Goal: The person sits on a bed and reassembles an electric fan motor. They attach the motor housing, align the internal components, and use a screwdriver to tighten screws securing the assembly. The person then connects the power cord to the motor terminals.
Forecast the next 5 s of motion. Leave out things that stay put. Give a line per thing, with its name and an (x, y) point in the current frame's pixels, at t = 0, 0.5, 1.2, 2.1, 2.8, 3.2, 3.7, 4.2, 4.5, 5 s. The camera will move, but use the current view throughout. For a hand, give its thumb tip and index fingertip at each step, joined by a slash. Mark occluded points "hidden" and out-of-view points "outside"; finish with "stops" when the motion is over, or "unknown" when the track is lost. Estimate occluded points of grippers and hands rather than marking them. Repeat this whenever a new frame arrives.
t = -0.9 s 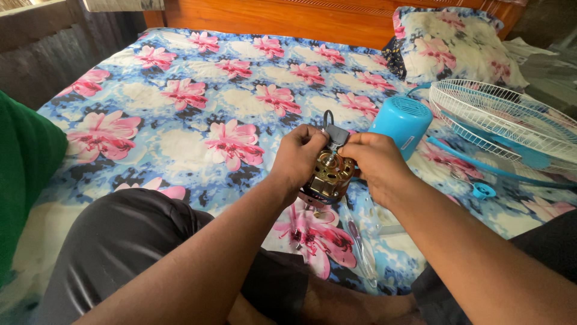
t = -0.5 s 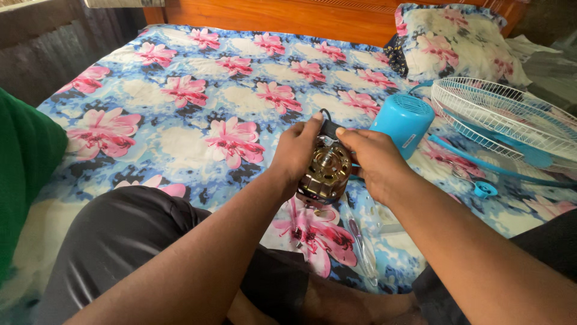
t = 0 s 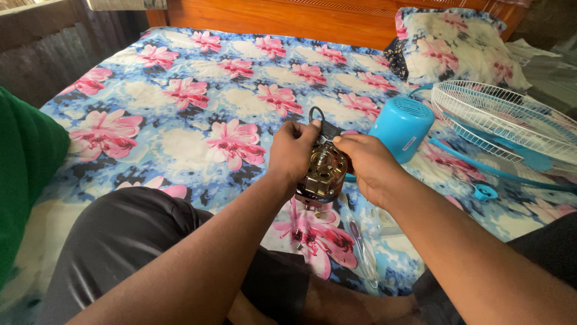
small black capacitor: (330, 132) (319, 124) (324, 131) (318, 134) (324, 131) stops
black power cord: (316, 109) (337, 109) (352, 102) (334, 98) (365, 115) (368, 122) (379, 126) (385, 128) (388, 126) (385, 129)
right hand: (336, 139)/(332, 145) (342, 139)/(339, 143) (340, 134)/(338, 137) (333, 136)/(329, 129) (345, 139)/(341, 137) (343, 143)/(340, 138) (344, 139)/(352, 139) (347, 145)/(342, 136) (350, 144)/(346, 135) (345, 138)/(342, 136)

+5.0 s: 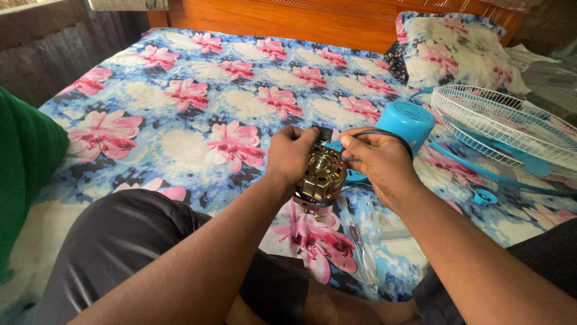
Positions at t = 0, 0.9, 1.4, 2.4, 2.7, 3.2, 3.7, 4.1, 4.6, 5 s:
brass metal fan motor: (321, 177) (324, 176) (328, 180) (321, 174) (322, 175) (320, 176) (319, 176) (321, 176) (303, 187) (315, 179)
small black capacitor: (324, 135) (323, 131) (326, 133) (323, 135) (326, 137) (310, 127) (296, 126) (292, 126) (291, 128) (298, 128)
black power cord: (386, 133) (380, 115) (387, 119) (373, 113) (372, 111) (362, 101) (350, 99) (342, 100) hidden hidden
left hand: (316, 130)/(312, 143) (315, 128)/(322, 124) (326, 134)/(325, 126) (319, 126)/(312, 135) (323, 128)/(318, 138) (302, 122)/(298, 127) (294, 119)/(285, 119) (290, 122)/(288, 122) (293, 121)/(292, 123) (295, 120)/(290, 128)
right hand: (346, 141)/(343, 138) (350, 138)/(349, 132) (358, 140)/(353, 133) (341, 141)/(341, 135) (341, 140)/(342, 136) (338, 140)/(336, 136) (337, 141)/(336, 137) (338, 139)/(338, 136) (321, 146)/(295, 138) (337, 141)/(309, 132)

